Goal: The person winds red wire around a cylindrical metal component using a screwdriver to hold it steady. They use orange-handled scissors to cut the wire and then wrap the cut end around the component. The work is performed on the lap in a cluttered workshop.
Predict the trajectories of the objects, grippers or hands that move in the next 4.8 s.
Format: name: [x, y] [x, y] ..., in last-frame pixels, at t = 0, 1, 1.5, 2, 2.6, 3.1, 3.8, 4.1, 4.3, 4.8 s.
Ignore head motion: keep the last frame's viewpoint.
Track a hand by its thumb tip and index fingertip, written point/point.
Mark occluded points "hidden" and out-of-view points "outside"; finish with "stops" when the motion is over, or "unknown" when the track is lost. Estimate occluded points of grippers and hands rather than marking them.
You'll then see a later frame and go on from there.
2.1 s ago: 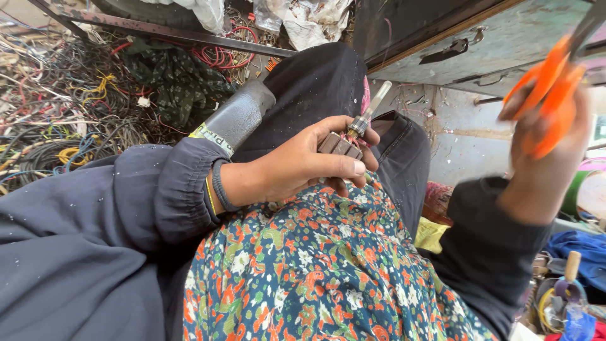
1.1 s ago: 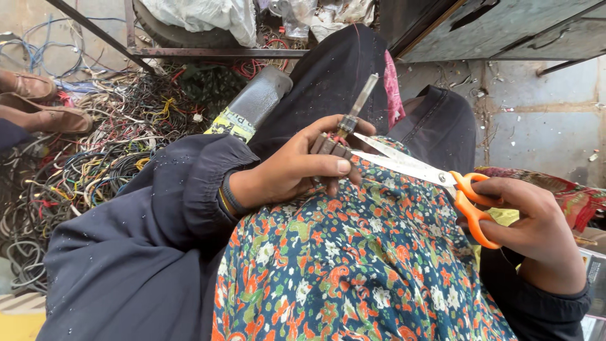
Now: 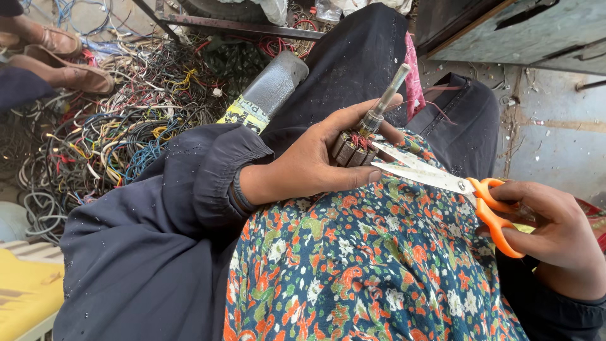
orange-handled scissors: [464, 187] [458, 120] [449, 91] [445, 70] [461, 78] stops
motor armature with red wire windings: [354, 148] [334, 133] [335, 119] [367, 128] [376, 138] [376, 135] [373, 130] [369, 123] stops
small metal commutator ring: [371, 120] [345, 108] [353, 97] [395, 120] [401, 132] [398, 128] [392, 130] [393, 128] [394, 127] [409, 129]
left hand: [375, 179]/[389, 105] [355, 155]/[355, 84] [353, 136]/[352, 87] [376, 153]/[380, 107] [380, 157]/[389, 113] [377, 152]/[395, 109] [383, 149]/[374, 104] [383, 135]/[372, 117] [385, 134]/[377, 110] [379, 121]/[373, 121]
right hand: [504, 226]/[498, 196] [469, 164]/[477, 135] [479, 123]/[486, 104] [454, 99]/[444, 82] [406, 145]/[399, 131] [398, 151]/[395, 121] [393, 147]/[390, 121] [392, 145]/[391, 118] [395, 147]/[395, 115] [407, 144]/[408, 116]

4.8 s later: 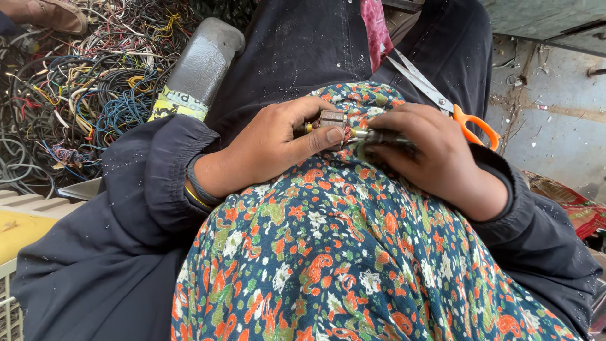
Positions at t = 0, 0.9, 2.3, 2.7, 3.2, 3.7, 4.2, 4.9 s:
motor armature with red wire windings: [331, 126] [314, 115] [309, 141] [311, 143] [313, 142] [321, 140] stops
small metal commutator ring: [377, 136] [433, 105] [347, 143] [342, 145] [345, 146] [352, 147] [353, 152] [350, 153]
left hand: [339, 135]/[339, 126] [310, 116]/[328, 101] [337, 156]/[346, 129] [338, 158]/[346, 135] [343, 164]/[348, 136] [352, 169]/[354, 142] [352, 174]/[352, 149] [349, 172]/[349, 144]
right hand: [375, 151]/[377, 123] [431, 116]/[424, 93] [363, 151]/[360, 145] [374, 146]/[372, 138] [385, 132]/[380, 129] [359, 173]/[371, 145] [382, 152]/[384, 144] [359, 164]/[367, 150]

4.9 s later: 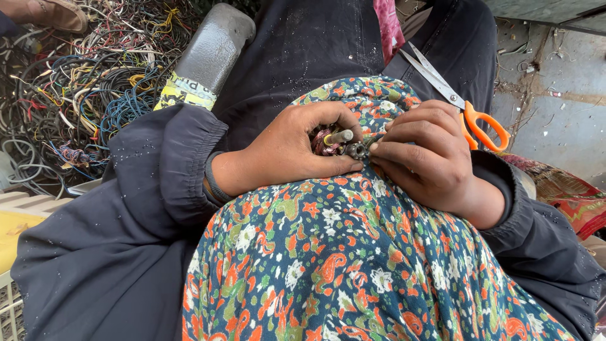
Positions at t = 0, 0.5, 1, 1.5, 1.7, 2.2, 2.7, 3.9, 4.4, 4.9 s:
small metal commutator ring: [358, 150] [358, 154] [363, 152] [368, 154] [367, 152] [371, 152] [370, 152] [374, 156] [376, 153] [382, 136]
left hand: [357, 169]/[357, 141] [360, 174]/[351, 146] [362, 172]/[351, 151] [364, 175]/[365, 153] [363, 172]/[372, 150] [364, 168]/[366, 152] [369, 169]/[369, 152] [369, 175]/[374, 149] [369, 166]/[371, 152] [366, 154]/[363, 147]
right hand: [367, 162]/[375, 147] [367, 166]/[372, 149] [370, 162]/[380, 152] [373, 165]/[382, 159] [378, 160]/[385, 153] [383, 150]/[389, 141] [381, 153]/[386, 147] [375, 161]/[388, 143] [381, 158]/[393, 143] [396, 137]/[390, 132]

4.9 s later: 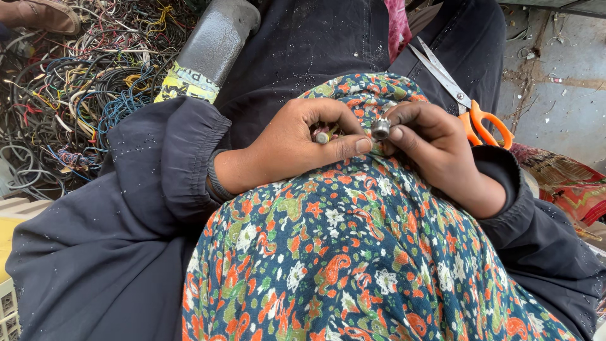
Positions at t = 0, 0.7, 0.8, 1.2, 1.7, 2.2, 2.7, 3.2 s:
small metal commutator ring: [381, 130] [375, 140] [374, 140] [374, 143] [379, 148] [377, 142] [367, 137] [364, 128]
left hand: [364, 148]/[361, 142] [366, 144]/[365, 132] [365, 141]/[366, 132] [366, 139]/[365, 135] [367, 145]/[369, 139] [370, 159]/[370, 141] [366, 156]/[371, 128] [357, 142]/[366, 119]
right hand: [395, 131]/[389, 126] [392, 134]/[384, 134] [391, 133]/[383, 128] [383, 148]/[384, 138] [383, 149]/[385, 145] [384, 147]/[393, 137] [393, 144]/[396, 130] [386, 135]/[384, 120]

